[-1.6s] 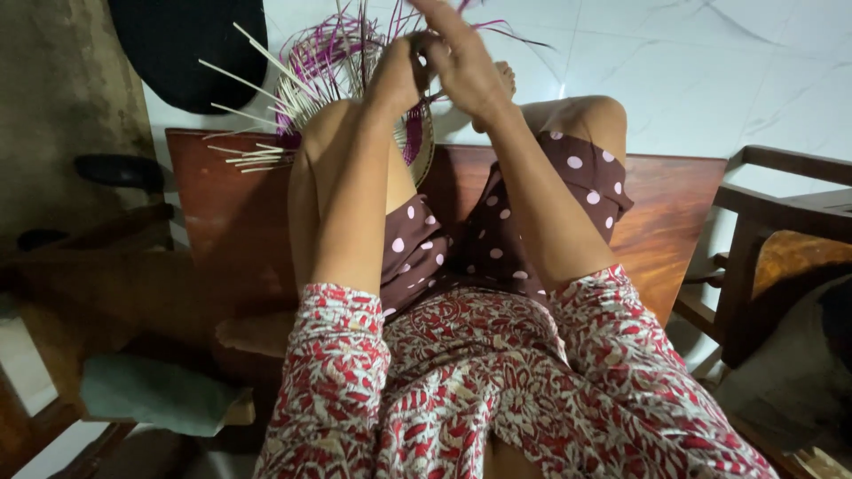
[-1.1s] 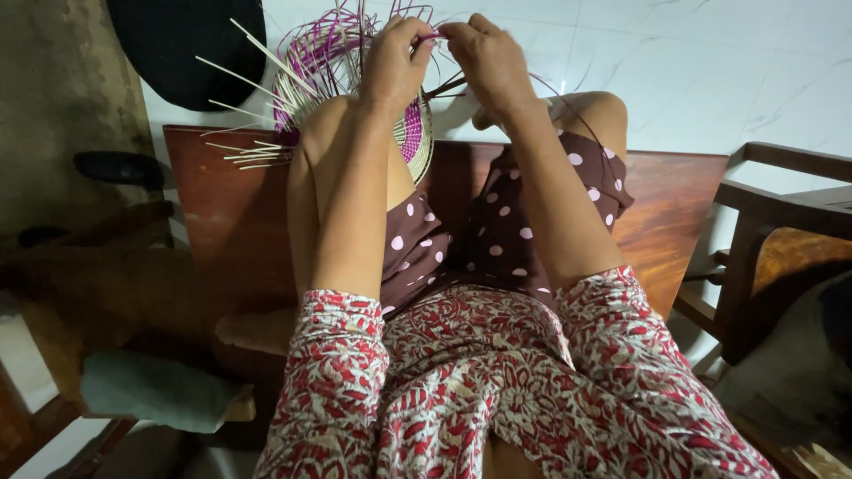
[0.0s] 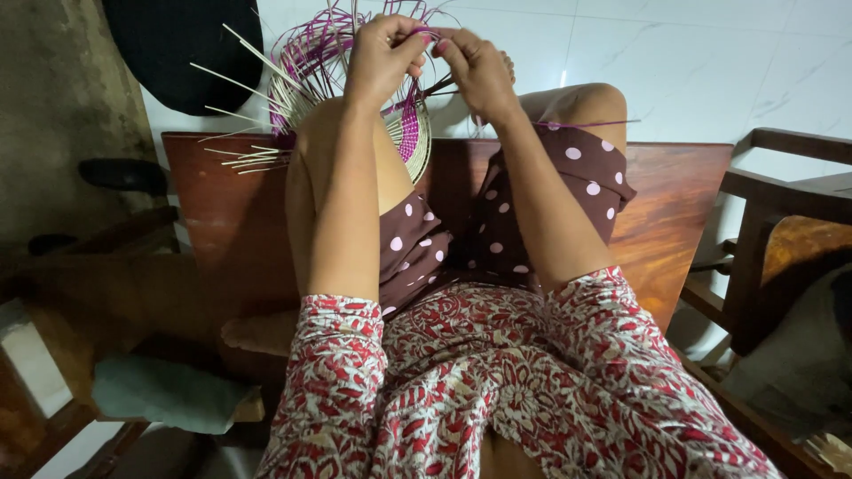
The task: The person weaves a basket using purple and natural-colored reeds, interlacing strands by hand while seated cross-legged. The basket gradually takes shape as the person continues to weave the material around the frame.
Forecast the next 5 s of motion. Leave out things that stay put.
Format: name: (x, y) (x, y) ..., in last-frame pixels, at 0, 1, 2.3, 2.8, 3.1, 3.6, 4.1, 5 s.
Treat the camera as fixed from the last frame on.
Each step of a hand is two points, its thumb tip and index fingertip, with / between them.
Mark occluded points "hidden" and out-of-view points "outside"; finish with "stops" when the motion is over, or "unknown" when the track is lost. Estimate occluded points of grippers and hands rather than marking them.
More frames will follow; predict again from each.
left hand: (427, 38)/(429, 37) (414, 90)/(413, 89) (387, 98)/(393, 111) (387, 94)/(392, 105) (380, 76)/(400, 81) (368, 78)/(393, 81) (387, 103)/(394, 103) (384, 102)/(395, 113)
right hand: (440, 42)/(427, 37) (426, 92)/(436, 108) (437, 102)/(425, 103) (419, 102)/(424, 98) (428, 96)/(422, 97) (404, 95)/(405, 90) (438, 91)/(425, 93) (420, 119)/(418, 120)

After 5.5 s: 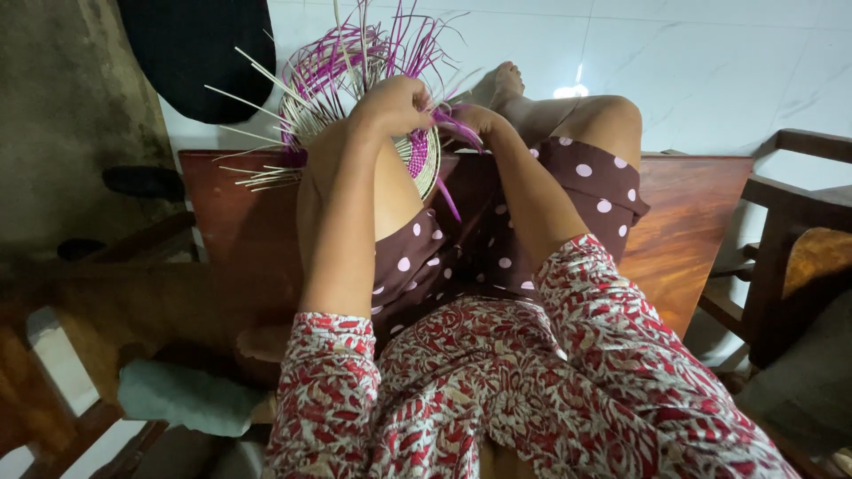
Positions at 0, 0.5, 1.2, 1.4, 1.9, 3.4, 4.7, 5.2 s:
partly woven purple and cream reed basket: (367, 117) (369, 119) (369, 124) (367, 124) (373, 125) (373, 127) (380, 123) (408, 112)
left hand: (427, 124)/(425, 123) (423, 53)/(424, 47) (419, 42)/(426, 42) (434, 49)/(444, 61) (425, 42)/outside (387, 52)/(397, 17) (448, 109)/(448, 108) (471, 42)/(466, 44)
right hand: (438, 128)/(430, 129) (456, 122)/(449, 122) (453, 62)/(451, 49) (452, 45)/(451, 13) (444, 46)/(438, 19) (428, 134)/(433, 141) (452, 144)/(447, 148) (477, 105)/(456, 118)

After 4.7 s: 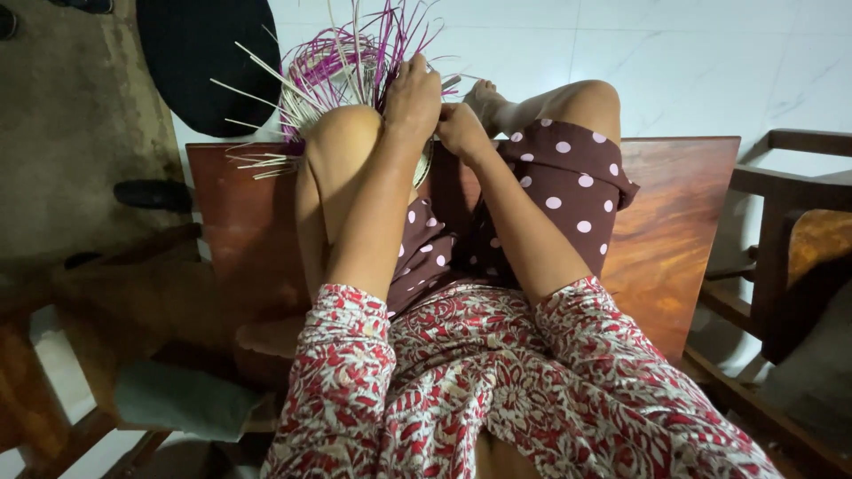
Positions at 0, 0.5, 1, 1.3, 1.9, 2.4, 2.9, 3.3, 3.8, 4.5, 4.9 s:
partly woven purple and cream reed basket: (365, 106) (387, 89) (400, 45) (381, 98) (408, 128) (408, 127) (405, 126) (403, 127) (391, 91) (382, 114) (402, 132)
left hand: (429, 93)/(430, 93) (443, 21)/(440, 24) outside (301, 99)/(297, 96) (373, 115)/(381, 124) (382, 113)/(384, 122) (376, 111)/(377, 116) (307, 91)/(298, 85) (301, 146)/(297, 158) (260, 77)/(320, 81) (212, 114)/(212, 126)
right hand: (433, 126)/(429, 130) (452, 79)/(433, 94) (460, 81)/(462, 68) (454, 97)/(455, 85) (465, 134)/(459, 110) (459, 117)/(455, 108) (453, 110)/(454, 107) (455, 106)/(455, 106) (463, 90)/(466, 100) (444, 106)/(434, 100) (459, 114)/(455, 118)

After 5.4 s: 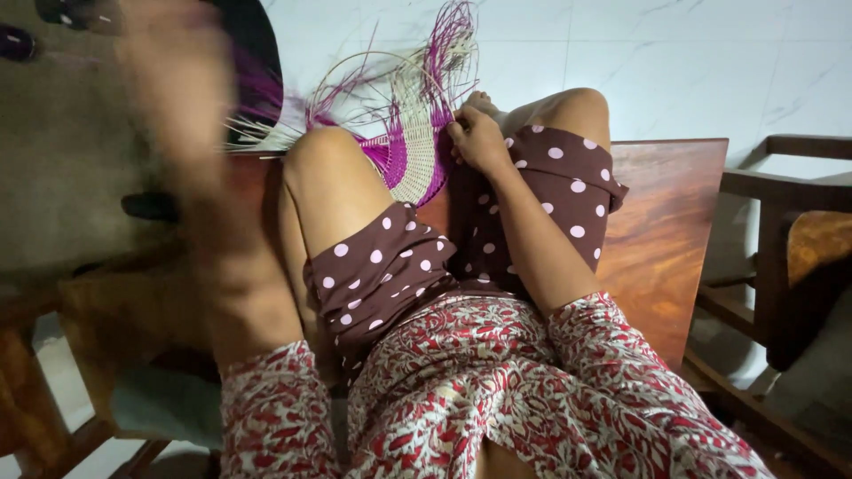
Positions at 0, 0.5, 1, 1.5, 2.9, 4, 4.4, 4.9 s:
left hand: (190, 33)/(193, 10) (418, 73)/(391, 101) (399, 77)/(389, 76) (434, 106)/(423, 88) (318, 101)/(314, 100) (445, 101)/(424, 95) (451, 112)/(417, 80) (411, 66)/(414, 76)

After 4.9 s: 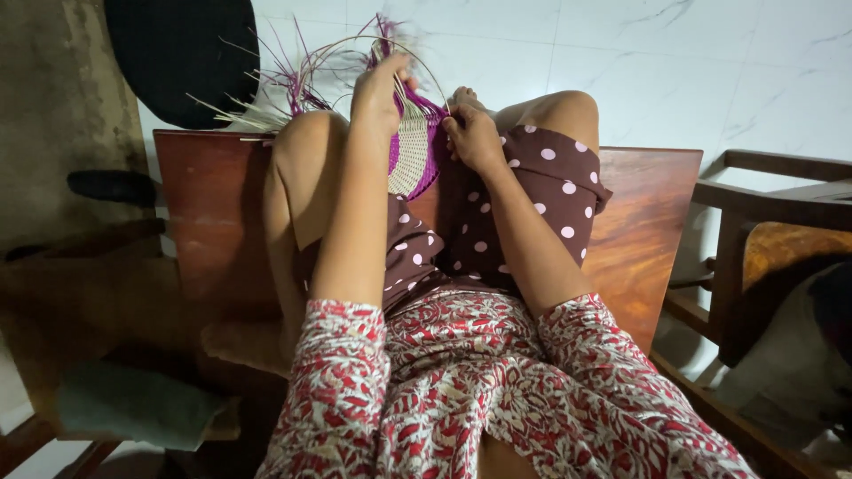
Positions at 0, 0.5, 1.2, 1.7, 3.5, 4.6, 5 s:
partly woven purple and cream reed basket: (402, 133) (364, 126) (384, 139) (400, 141) (394, 135) stops
left hand: (410, 59)/(412, 69) (431, 128)/(434, 128) (416, 116)/(425, 130) (419, 17)/(429, 37) (427, 180)/(422, 140) (433, 176)/(423, 140) (415, 130)/(400, 116)
right hand: (444, 118)/(444, 122) (395, 82)/(407, 99) (398, 2)/outside (410, 95)/(412, 63) unknown

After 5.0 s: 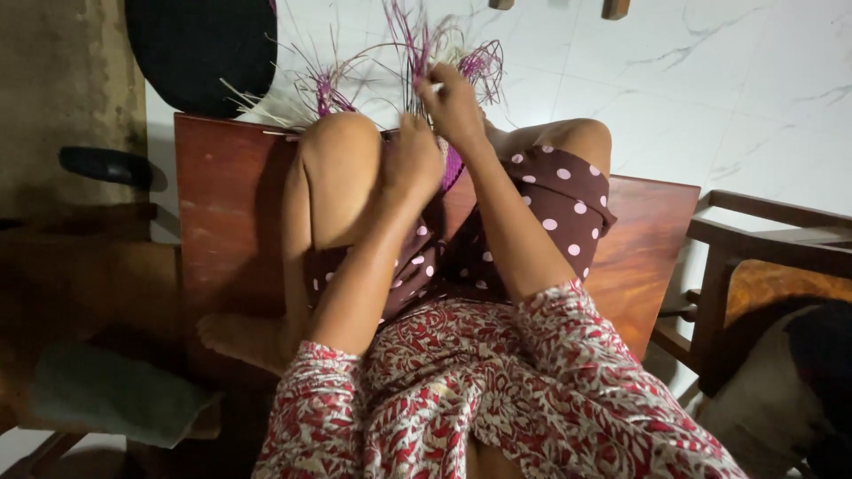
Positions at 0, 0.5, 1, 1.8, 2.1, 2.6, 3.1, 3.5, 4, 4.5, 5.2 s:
left hand: (439, 138)/(425, 123) (444, 119)/(449, 101) (454, 116)/(448, 89) (443, 60)/(446, 93) (453, 82)/(447, 84) (453, 85)/(448, 80) (485, 57)/(480, 51) (451, 77)/(452, 84) (393, 45)/(392, 45) (378, 18)/(382, 37) (434, 179)/(433, 180)
right hand: (420, 81)/(420, 85) (425, 61)/(448, 79) (452, 47)/(471, 53) (453, 59)/(449, 66) (468, 71)/(469, 85) (465, 52)/(462, 43) (430, 94)/(431, 79) (461, 68)/(427, 64) (545, 58)/(540, 62) (484, 59)/(456, 79) (456, 131)/(455, 123)

